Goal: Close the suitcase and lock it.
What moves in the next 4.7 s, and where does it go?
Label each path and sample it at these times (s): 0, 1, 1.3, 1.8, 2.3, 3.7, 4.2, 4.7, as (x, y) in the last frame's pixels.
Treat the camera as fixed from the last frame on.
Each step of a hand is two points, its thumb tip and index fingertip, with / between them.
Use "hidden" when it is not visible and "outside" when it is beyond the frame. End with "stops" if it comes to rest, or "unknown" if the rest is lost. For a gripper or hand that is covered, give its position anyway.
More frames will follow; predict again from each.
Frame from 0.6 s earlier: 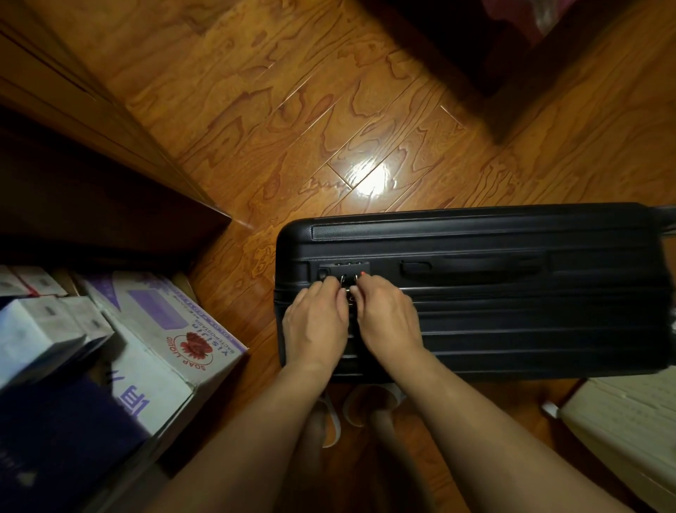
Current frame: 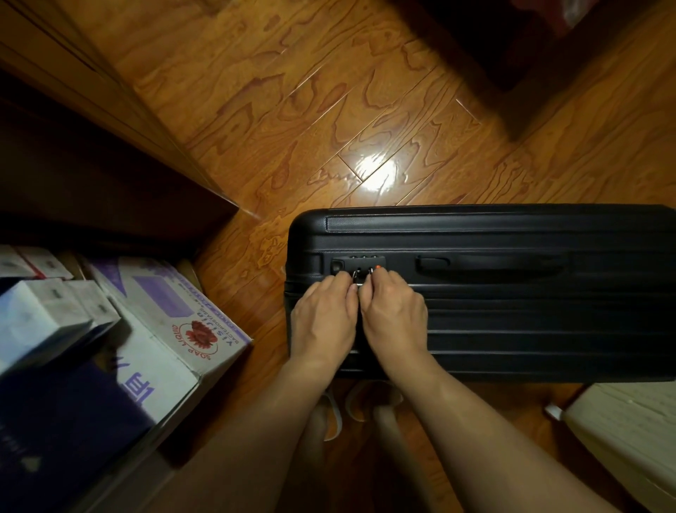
black hard-shell suitcase: (486, 294) (488, 290) (490, 287) (500, 297) (549, 280) outside outside outside
left hand: (351, 286)/(347, 295) (360, 288)/(356, 295) (362, 276)/(360, 281) (291, 309)/(283, 274) (245, 245)/(254, 205) outside outside outside
right hand: (368, 278)/(372, 289) (400, 280)/(400, 292) (396, 288)/(391, 285) (448, 273)/(450, 255) outside outside outside outside

